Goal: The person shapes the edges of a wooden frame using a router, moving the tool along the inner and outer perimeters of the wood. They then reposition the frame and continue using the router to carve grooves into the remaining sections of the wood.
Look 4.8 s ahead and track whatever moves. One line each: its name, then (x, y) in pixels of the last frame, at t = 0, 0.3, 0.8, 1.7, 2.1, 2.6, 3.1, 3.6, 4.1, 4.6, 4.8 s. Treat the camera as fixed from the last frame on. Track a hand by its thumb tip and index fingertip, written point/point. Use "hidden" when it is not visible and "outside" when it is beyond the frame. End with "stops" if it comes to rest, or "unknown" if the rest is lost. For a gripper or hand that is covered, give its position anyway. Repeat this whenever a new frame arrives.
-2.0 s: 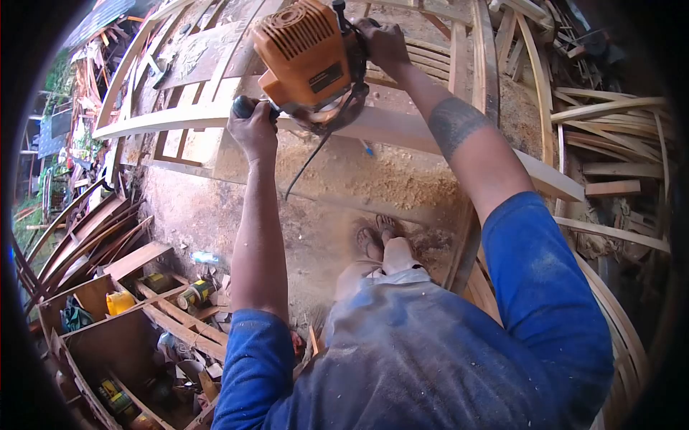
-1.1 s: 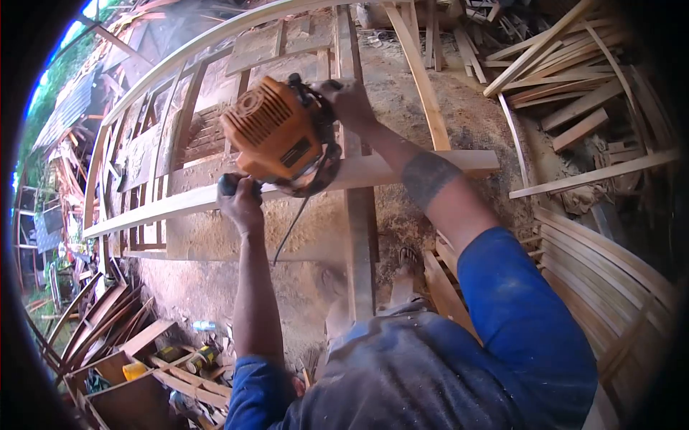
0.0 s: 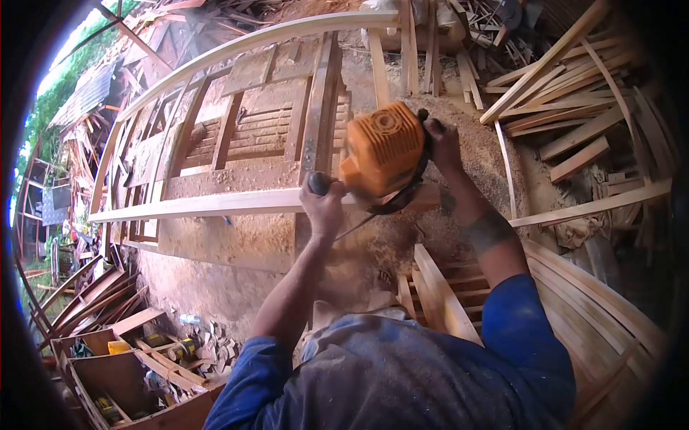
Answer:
orange electric router: (385, 153) (433, 154) (455, 163) (119, 276) (99, 227) (87, 210) stops
left hand: (337, 184)/(332, 184) (382, 180)/(374, 180) (400, 187)/(389, 178) (113, 305)/(108, 303) (93, 254)/(92, 253) (86, 229)/(85, 228) (79, 223)/(79, 223) stops
right hand: (422, 127)/(421, 124) (466, 129)/(462, 134) (498, 126)/(488, 123) (120, 221)/(124, 223) (106, 194)/(108, 200) (87, 188)/(90, 193) (80, 192)/(83, 195) stops

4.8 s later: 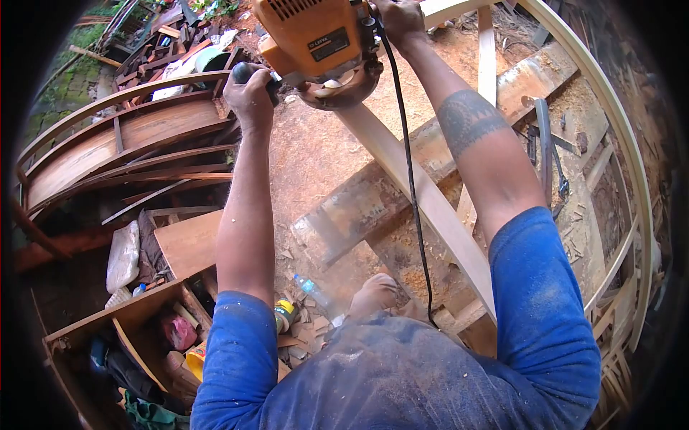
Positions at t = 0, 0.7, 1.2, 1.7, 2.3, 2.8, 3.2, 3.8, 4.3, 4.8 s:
orange electric router: (319, 43) (326, 48) (350, 61) (400, 101) (474, 187) (529, 287) (545, 320) (560, 380) (557, 393) (559, 406)
left hand: (266, 71)/(267, 72) (266, 75)/(268, 77) (287, 93)/(288, 98) (333, 141)/(332, 146) (414, 245)/(413, 249) (476, 321)/(474, 327) (509, 366)/(509, 366) (533, 402)/(531, 402) (545, 416)/(543, 417) unknown
right hand: outside/(377, 6) (379, 4)/(377, 6) (406, 21)/(405, 19) (457, 58)/(454, 53) (525, 139)/(524, 124) (580, 250)/(571, 233) (581, 272)/(586, 268) (592, 355)/(591, 353) (593, 365)/(596, 361) unknown

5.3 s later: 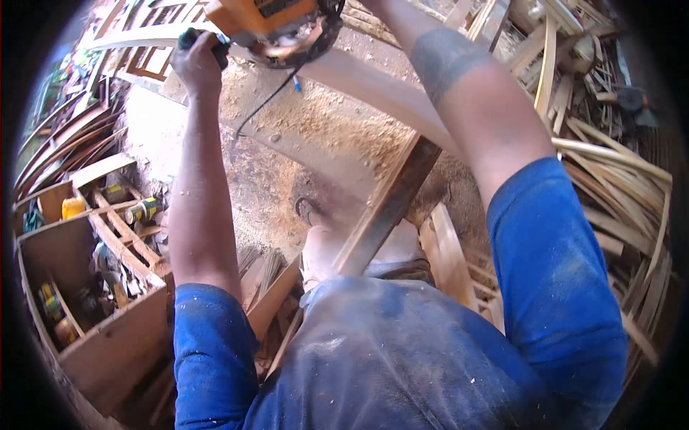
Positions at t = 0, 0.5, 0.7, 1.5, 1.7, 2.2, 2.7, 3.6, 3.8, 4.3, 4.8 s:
orange electric router: (255, 8) (321, 15) (325, 12) (393, 38) (417, 48) (469, 80) (529, 133) (537, 145) (549, 161) (570, 199) (575, 210)

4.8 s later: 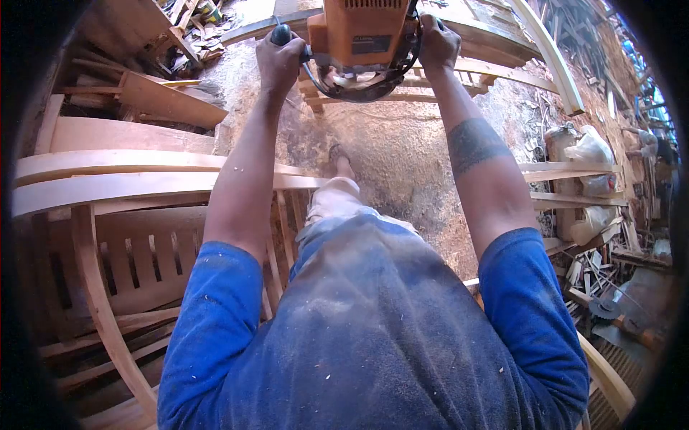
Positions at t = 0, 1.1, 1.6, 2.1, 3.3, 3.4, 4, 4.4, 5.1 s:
orange electric router: (363, 39) (360, 52) (358, 42) (355, 27) (352, 2) (352, 3) (358, 21) (357, 30) (349, 0)
left hand: (299, 40)/(302, 44) (295, 48)/(297, 52) (295, 38)/(298, 43) (296, 24)/(296, 28) (323, 86)/(334, 97) (312, 83)/(316, 94) (299, 22)/(299, 25) (297, 29)/(299, 34) outside/(294, 9)
right hand: (421, 26)/(421, 18) (416, 23)/(422, 27) (410, 15)/(417, 15) outside/(410, 3) outside outside (406, 1)/outside (410, 7)/(414, 8) outside

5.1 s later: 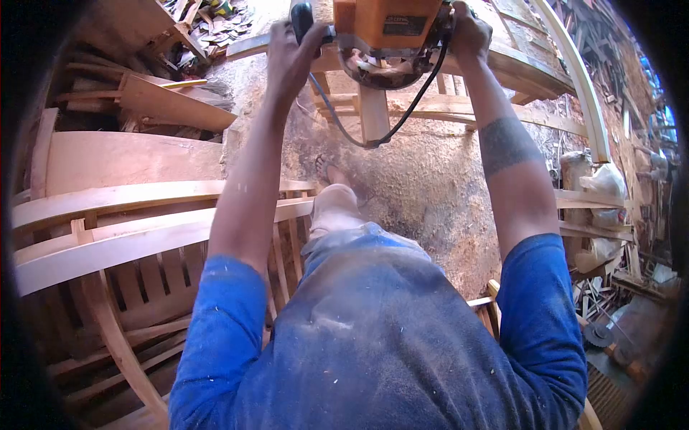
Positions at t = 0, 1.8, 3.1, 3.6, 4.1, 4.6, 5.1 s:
orange electric router: (390, 30) outside outside outside outside outside outside
left hand: (319, 28)/(317, 40) outside outside outside outside outside outside
right hand: (450, 12)/(452, 8) outside outside outside outside outside outside

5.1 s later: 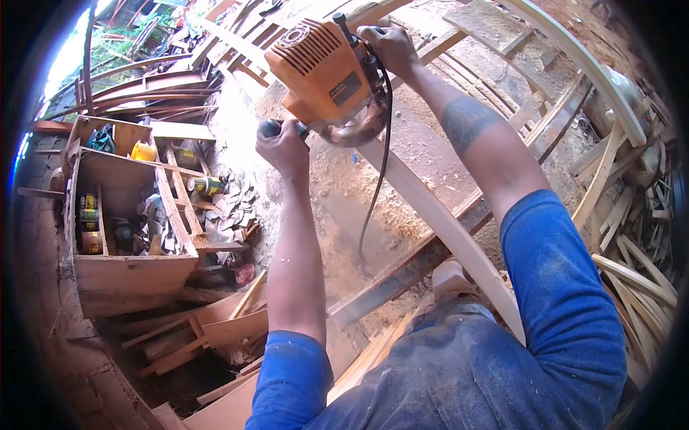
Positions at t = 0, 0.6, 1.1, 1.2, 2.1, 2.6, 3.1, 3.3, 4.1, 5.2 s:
orange electric router: (327, 82) (293, 58) (290, 52) (293, 54) (293, 46) (276, 42) (259, 33) (251, 31) (282, 47) (271, 50)
left hand: (287, 120)/(288, 127) (260, 92)/(262, 96) (251, 83)/(251, 87) (252, 82)/(251, 86) (251, 82)/(245, 81) (244, 74)/(240, 74) (231, 61)/(226, 60) (228, 57)/(224, 55) (247, 77)/(244, 77) (237, 69)/(234, 69)
right hand: (361, 35)/(363, 39) (327, 24)/(321, 20) (322, 19)/(321, 13) (324, 17)/(324, 11) (343, 22)/(340, 15) (313, 14)/(312, 8) (296, 8)/(295, 4) (276, 3)/(288, 7) (316, 19)/(313, 13) (305, 11)/(307, 9)

